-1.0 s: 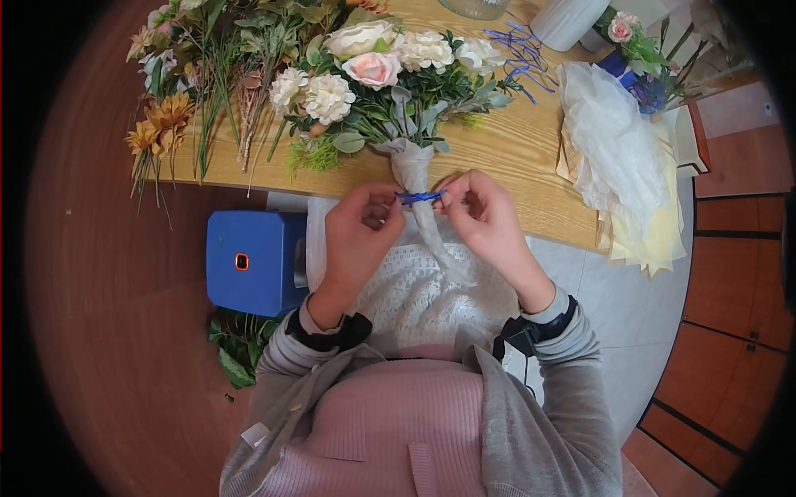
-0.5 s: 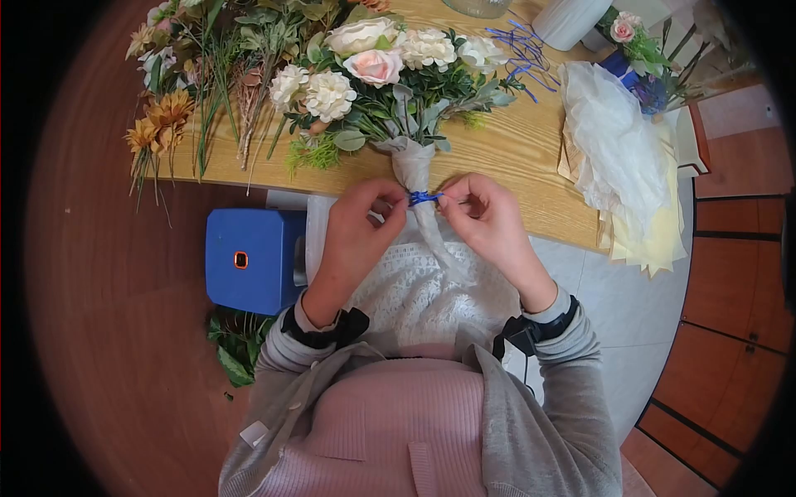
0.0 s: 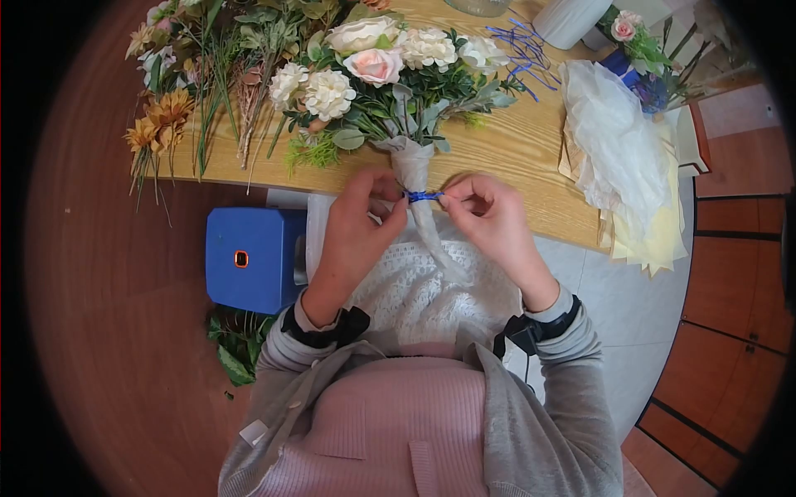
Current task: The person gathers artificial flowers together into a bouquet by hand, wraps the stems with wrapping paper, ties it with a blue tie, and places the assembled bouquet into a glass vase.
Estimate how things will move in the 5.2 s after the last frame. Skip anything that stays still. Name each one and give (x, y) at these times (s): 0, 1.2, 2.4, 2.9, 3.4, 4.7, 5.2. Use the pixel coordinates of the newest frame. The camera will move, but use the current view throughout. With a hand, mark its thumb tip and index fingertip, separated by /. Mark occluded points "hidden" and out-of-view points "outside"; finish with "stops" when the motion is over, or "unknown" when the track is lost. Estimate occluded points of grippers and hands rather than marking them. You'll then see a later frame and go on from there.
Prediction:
left hand: (403, 202)/(392, 184) (409, 204)/(401, 189) (406, 209)/(397, 190) (385, 209)/(380, 200) (400, 202)/(399, 190) (406, 201)/(397, 192) (394, 197)/(393, 189)
right hand: (445, 200)/(451, 198) (434, 188)/(447, 194) (439, 196)/(446, 192) stops

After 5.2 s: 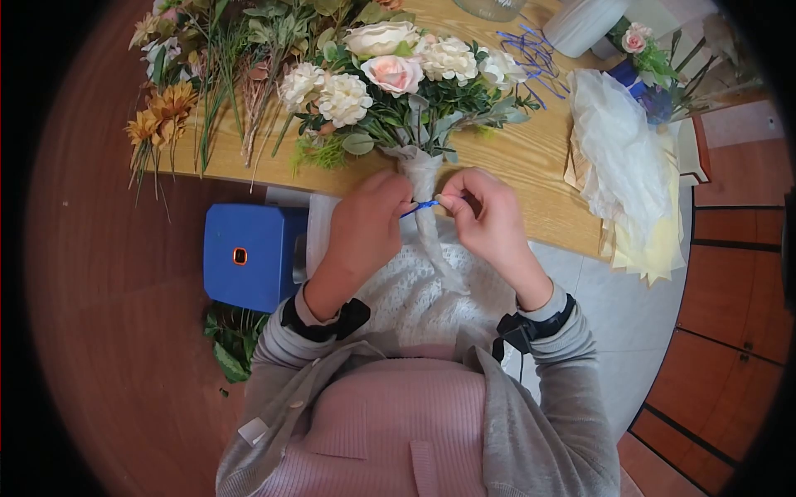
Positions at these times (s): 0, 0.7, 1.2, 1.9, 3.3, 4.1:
bouquet of cream and pink artificial flowers with wrapped stems: (407, 102) (407, 102) (407, 102) (404, 95) hidden outside
left hand: (402, 202)/(401, 194) (391, 228)/(384, 216) (412, 209)/(405, 197) (413, 211)/(404, 204) outside outside
right hand: (447, 200)/(453, 196) (462, 203)/(466, 187) (442, 208)/(443, 194) (427, 188)/(441, 196) unknown

